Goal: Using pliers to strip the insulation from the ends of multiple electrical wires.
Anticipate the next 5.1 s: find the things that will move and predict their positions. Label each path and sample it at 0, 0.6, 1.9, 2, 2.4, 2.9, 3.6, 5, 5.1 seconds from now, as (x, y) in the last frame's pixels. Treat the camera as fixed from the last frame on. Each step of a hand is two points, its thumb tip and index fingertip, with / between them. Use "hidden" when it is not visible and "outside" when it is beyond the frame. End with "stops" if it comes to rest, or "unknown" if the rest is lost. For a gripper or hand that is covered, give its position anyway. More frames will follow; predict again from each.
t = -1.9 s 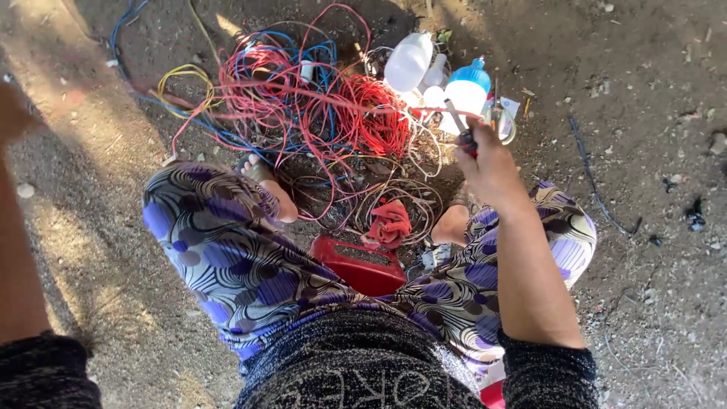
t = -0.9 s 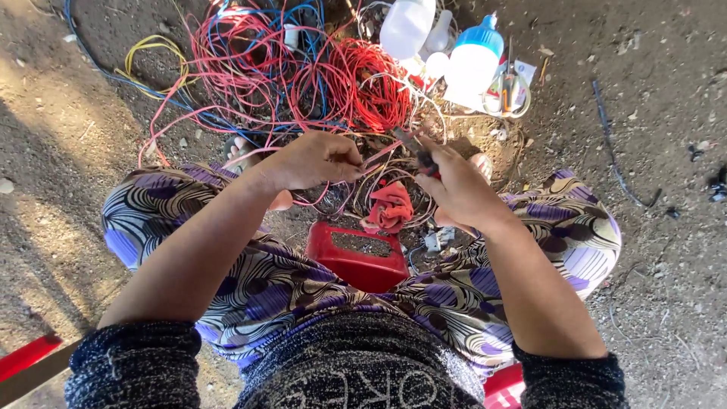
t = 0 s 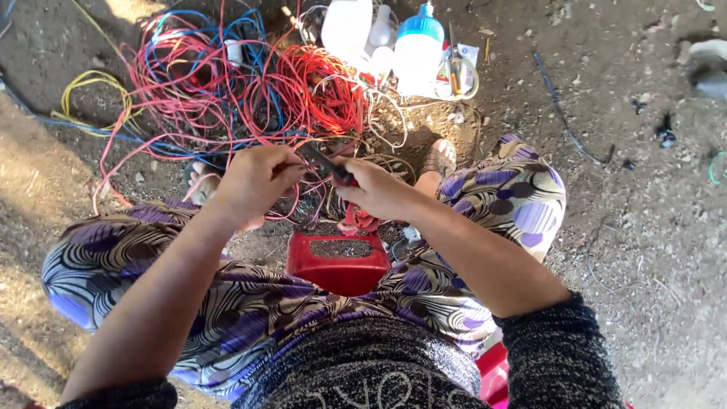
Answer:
pliers with red and black handles: (333, 169) (334, 165) (333, 156) (341, 150) (338, 156) (334, 157) (341, 156) stops
long pinkish-red wire: (302, 150) (301, 164) (297, 166) (300, 158) (301, 163) (301, 160) stops
left hand: (297, 170)/(299, 168) (294, 179)/(295, 174) (279, 171)/(282, 179) (275, 169)/(279, 177) (279, 171)/(285, 177) stops
right hand: (339, 192)/(340, 183) (341, 192)/(335, 164) (349, 171)/(343, 142) (350, 170)/(346, 140) (352, 171)/(347, 141) (346, 174)/(340, 140) (344, 181)/(341, 154) (350, 168)/(348, 130) (348, 174)/(345, 139)

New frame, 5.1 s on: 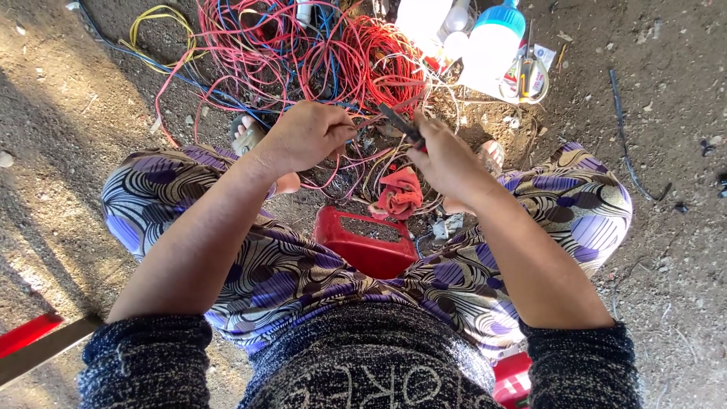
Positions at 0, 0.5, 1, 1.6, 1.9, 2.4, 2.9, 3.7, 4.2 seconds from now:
pliers with red and black handles: (407, 130) (418, 122) (412, 126) (419, 125) (400, 128) (394, 138) (397, 138) (391, 135) (410, 126)
right hand: (410, 151)/(413, 114) (419, 149)/(423, 114) (415, 148)/(421, 109) (418, 149)/(421, 118) (416, 142)/(415, 105) (404, 154)/(406, 112) (404, 162)/(407, 116) (399, 156)/(402, 114) (429, 141)/(419, 94)

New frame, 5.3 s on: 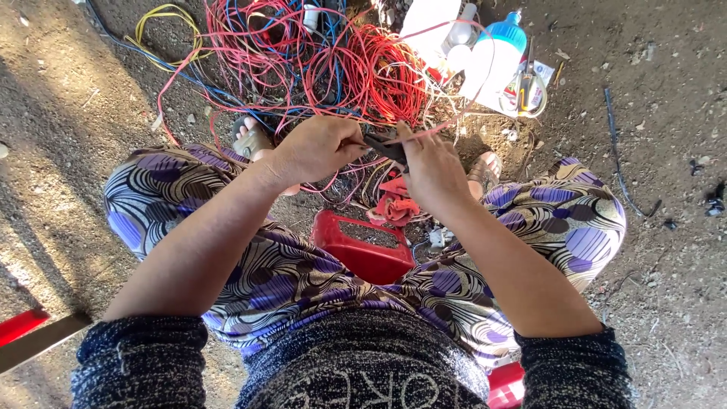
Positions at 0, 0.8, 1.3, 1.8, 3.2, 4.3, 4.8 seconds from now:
pliers with red and black handles: (393, 152) (466, 126) (534, 128) (519, 151) (444, 174) (442, 155) (415, 171)
long pinkish-red wire: (379, 144) (327, 81) (242, 90) (306, 170) (390, 155) (395, 153) (387, 156)
left hand: (358, 151)/(359, 151) (171, 55)/(179, 55) (18, 130)/(7, 132) (63, 239)/(67, 225) (369, 144)/(368, 156) (381, 151)/(380, 161) (373, 154)/(371, 163)
right hand: (401, 166)/(399, 124) (454, 145)/(473, 125) (503, 147)/(509, 142) (490, 170)/(496, 160) (420, 192)/(418, 184) (425, 173)/(427, 158) (403, 187)/(406, 173)

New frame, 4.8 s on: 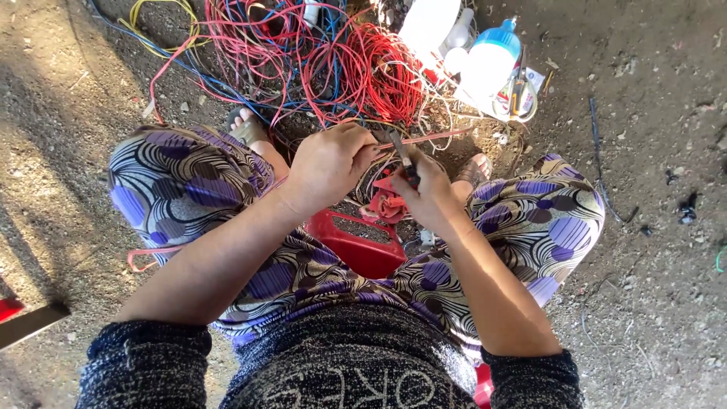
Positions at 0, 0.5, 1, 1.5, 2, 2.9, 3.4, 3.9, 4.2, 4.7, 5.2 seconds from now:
pliers with red and black handles: (407, 164) (411, 168) (416, 166) (422, 166) (418, 163) (414, 157) (396, 165) (420, 157) (402, 153) (405, 165) (381, 155)
long pinkish-red wire: (381, 147) (385, 153) (388, 149) (388, 151) (381, 151) (379, 153) (375, 158) (378, 157) (370, 145) (367, 155) (359, 148)
left hand: (368, 143)/(365, 151) (373, 150)/(370, 155) (373, 147)/(370, 155) (374, 151)/(371, 156) (366, 149)/(365, 158) (362, 155)/(355, 166) (362, 161)/(362, 166) (359, 155)/(359, 167) (351, 156)/(356, 162) (358, 163)/(354, 156) (350, 150)/(344, 148)
right hand: (394, 179)/(398, 165) (393, 184)/(393, 169) (398, 186)/(399, 163) (406, 182)/(406, 161) (399, 183)/(399, 164) (407, 166)/(413, 144) (396, 177)/(399, 147) (391, 179)/(396, 176) (387, 152)/(405, 130) (391, 186)/(397, 178) (377, 178)/(375, 146)

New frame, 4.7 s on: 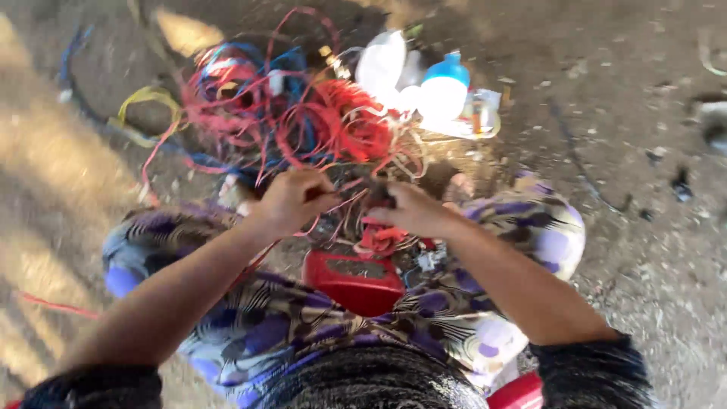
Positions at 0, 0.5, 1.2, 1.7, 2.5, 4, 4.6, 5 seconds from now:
pliers with red and black handles: (381, 197) (357, 189) (353, 184) (348, 196) (362, 188) (376, 174) (361, 190) (369, 183)
long pinkish-red wire: (343, 191) (335, 186) (324, 190) (320, 186) (336, 189) (332, 183) (330, 199) (326, 191)
left hand: (335, 200)/(331, 194) (325, 189)/(320, 188) (313, 198)/(314, 196) (318, 201)/(320, 197) (328, 195)/(331, 196) (318, 190)/(329, 196) (326, 206)/(329, 203) (318, 196)/(326, 202)
right hand: (369, 219)/(374, 209) (355, 211)/(351, 181) (355, 194)/(345, 157) (348, 212)/(338, 172) (380, 192)/(359, 150) (376, 184)/(364, 145) (370, 195)/(357, 151) (364, 207)/(354, 176)

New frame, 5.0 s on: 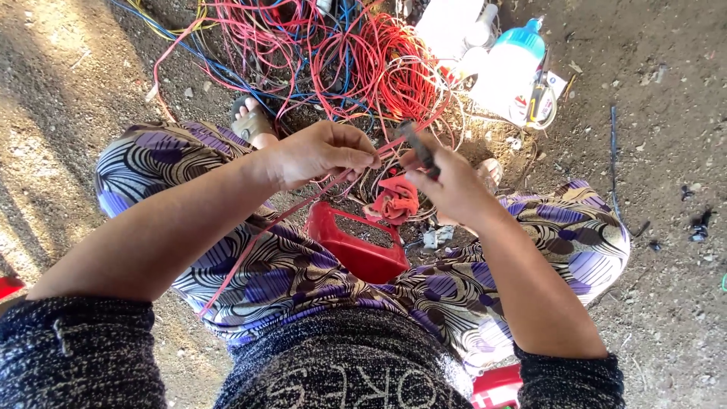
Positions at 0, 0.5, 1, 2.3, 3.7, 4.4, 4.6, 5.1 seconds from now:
pliers with red and black handles: (421, 152) (419, 145) (414, 146) (411, 151) (416, 144) (411, 151) (419, 150) (396, 163)
left hand: (368, 157)/(375, 166) (355, 146)/(367, 157) (361, 151)/(369, 162) (369, 153)/(369, 169) (363, 145)/(366, 162) (359, 154)/(368, 167) (356, 160)/(365, 167) (361, 168)/(364, 168)
right hand: (411, 178)/(406, 142) (414, 158)/(415, 123) (423, 152)/(424, 96) (422, 153)/(417, 99) (427, 147)/(428, 95) (416, 155)/(415, 104) (418, 158)/(422, 106) (408, 167)/(400, 117)

